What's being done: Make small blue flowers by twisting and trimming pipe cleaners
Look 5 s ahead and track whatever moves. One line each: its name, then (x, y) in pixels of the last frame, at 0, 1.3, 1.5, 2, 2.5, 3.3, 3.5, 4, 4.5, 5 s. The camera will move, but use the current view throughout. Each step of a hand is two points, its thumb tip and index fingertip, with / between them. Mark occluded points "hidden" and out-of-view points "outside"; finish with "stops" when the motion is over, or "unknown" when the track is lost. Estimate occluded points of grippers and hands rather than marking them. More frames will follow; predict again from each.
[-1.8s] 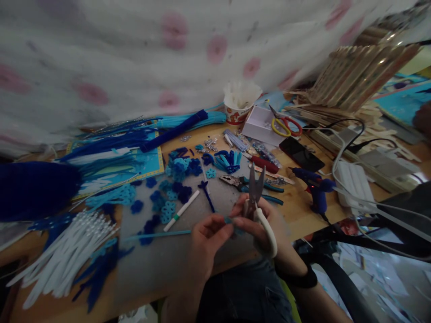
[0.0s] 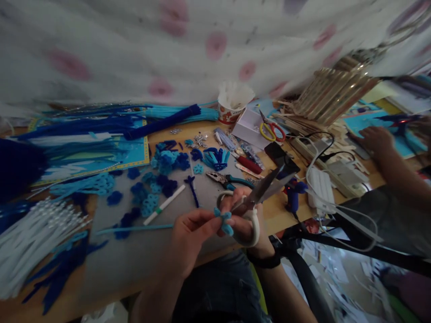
white-handled scissors: (250, 205) (254, 192) (246, 193) (237, 195) (245, 218) (243, 222) (246, 221) (243, 222) (243, 225) (246, 220)
light blue pipe cleaner flower with stem: (224, 220) (211, 202) (210, 201) (210, 209) (193, 210) (196, 214) (196, 213) (196, 211) (197, 212) (199, 213)
left hand: (226, 216)/(220, 224) (210, 203)/(209, 202) (211, 202)/(209, 196) (210, 209)/(210, 208) (188, 206)/(196, 208) (187, 213)/(197, 215) (187, 212)/(196, 214) (192, 212)/(196, 214) (195, 213)/(199, 214) (197, 212)/(198, 210)
right hand: (224, 222)/(233, 202) (230, 194)/(240, 187) (222, 199)/(231, 188) (212, 203)/(223, 191) (232, 232)/(228, 207) (239, 232)/(234, 212) (240, 233)/(235, 210) (234, 244)/(230, 217) (233, 247)/(230, 218) (235, 245)/(231, 210)

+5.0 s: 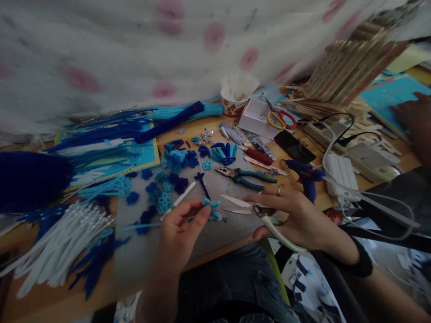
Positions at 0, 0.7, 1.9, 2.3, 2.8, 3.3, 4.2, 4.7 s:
white-handled scissors: (259, 212) (254, 221) (254, 222) (251, 220) (250, 219) (255, 216) (263, 212) (271, 214)
light blue pipe cleaner flower with stem: (211, 207) (221, 206) (225, 208) (224, 206) (224, 205) (224, 207) (211, 199) (214, 210)
left hand: (210, 206)/(211, 204) (220, 205)/(223, 202) (223, 206)/(224, 208) (222, 205)/(224, 204) (223, 204)/(225, 203) (222, 203)/(224, 206) (210, 198)/(210, 204) (215, 207)/(204, 213)
right hand: (250, 237)/(243, 203) (243, 249)/(230, 219) (254, 250)/(241, 234) (243, 245)/(238, 228) (244, 241)/(229, 214) (252, 237)/(232, 217) (258, 244)/(250, 222) (270, 248)/(275, 228)

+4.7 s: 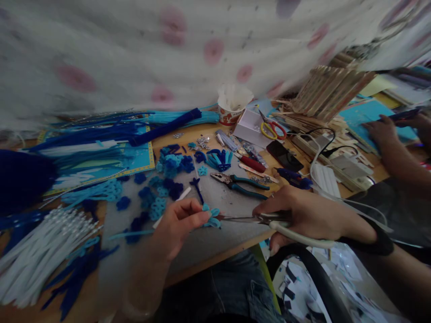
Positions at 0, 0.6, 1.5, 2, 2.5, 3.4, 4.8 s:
white-handled scissors: (266, 220) (263, 218) (265, 224) (265, 223) (264, 223) (270, 195) (256, 185)
light blue pipe cleaner flower with stem: (211, 216) (214, 218) (219, 223) (218, 223) (217, 222) (202, 198) (225, 198)
left hand: (213, 213)/(201, 219) (216, 218)/(202, 219) (219, 227)/(208, 222) (219, 228)/(207, 222) (218, 226)/(206, 220) (206, 190)/(201, 194) (223, 202)/(221, 202)
right hand: (266, 253)/(270, 234) (264, 246)/(278, 234) (271, 252)/(286, 236) (271, 253)/(287, 238) (267, 246)/(285, 237) (258, 213)/(262, 207) (235, 192)/(237, 182)

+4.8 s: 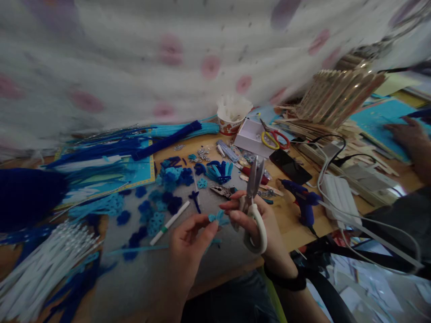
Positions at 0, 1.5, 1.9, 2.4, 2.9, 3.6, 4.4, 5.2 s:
white-handled scissors: (251, 205) (254, 220) (248, 235) (246, 248) (249, 248) (252, 248) (250, 243) (250, 241)
light blue pipe cleaner flower with stem: (218, 218) (205, 219) (198, 219) (206, 224) stops
left hand: (216, 222)/(215, 221) (207, 222)/(203, 221) (198, 216)/(201, 222) (205, 222)/(202, 228) (206, 225)/(202, 231) (210, 225)/(204, 232) stops
right hand: (227, 213)/(232, 200) (243, 225)/(237, 218) (234, 254)/(231, 223) (232, 282)/(234, 252) (236, 279)/(245, 260) (239, 280)/(242, 255) (238, 267)/(241, 232) (240, 266)/(241, 230)

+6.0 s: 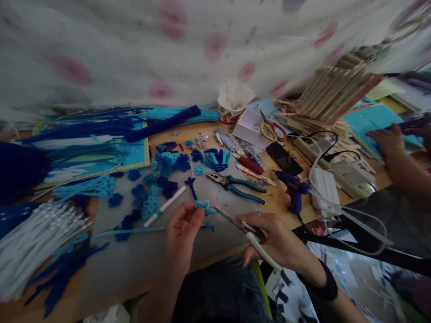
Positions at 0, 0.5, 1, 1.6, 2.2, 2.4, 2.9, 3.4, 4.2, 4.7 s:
right hand: (231, 256)/(237, 235) (232, 262)/(238, 239) (231, 262)/(235, 236) (231, 262)/(234, 234) (232, 256)/(238, 236) (237, 265)/(235, 236) (230, 250)/(235, 231) (230, 259)/(230, 233) (233, 270)/(237, 245) (235, 274)/(242, 248)

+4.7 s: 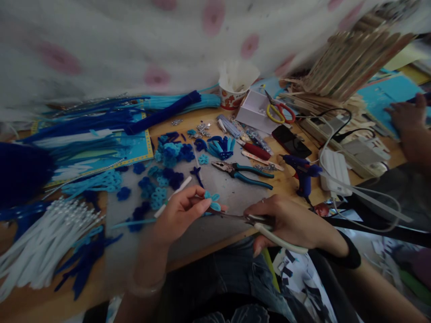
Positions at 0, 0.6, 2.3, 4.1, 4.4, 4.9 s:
light blue pipe cleaner flower with stem: (212, 201) (211, 205) (215, 206) (211, 189) (212, 190) (215, 191)
left hand: (215, 199)/(210, 204) (213, 201)/(206, 206) (218, 208)/(209, 205) (219, 187)/(209, 194) stops
right hand: (250, 257)/(254, 232) (248, 256)/(258, 236) (250, 255)/(264, 237) (247, 249)/(244, 227) stops

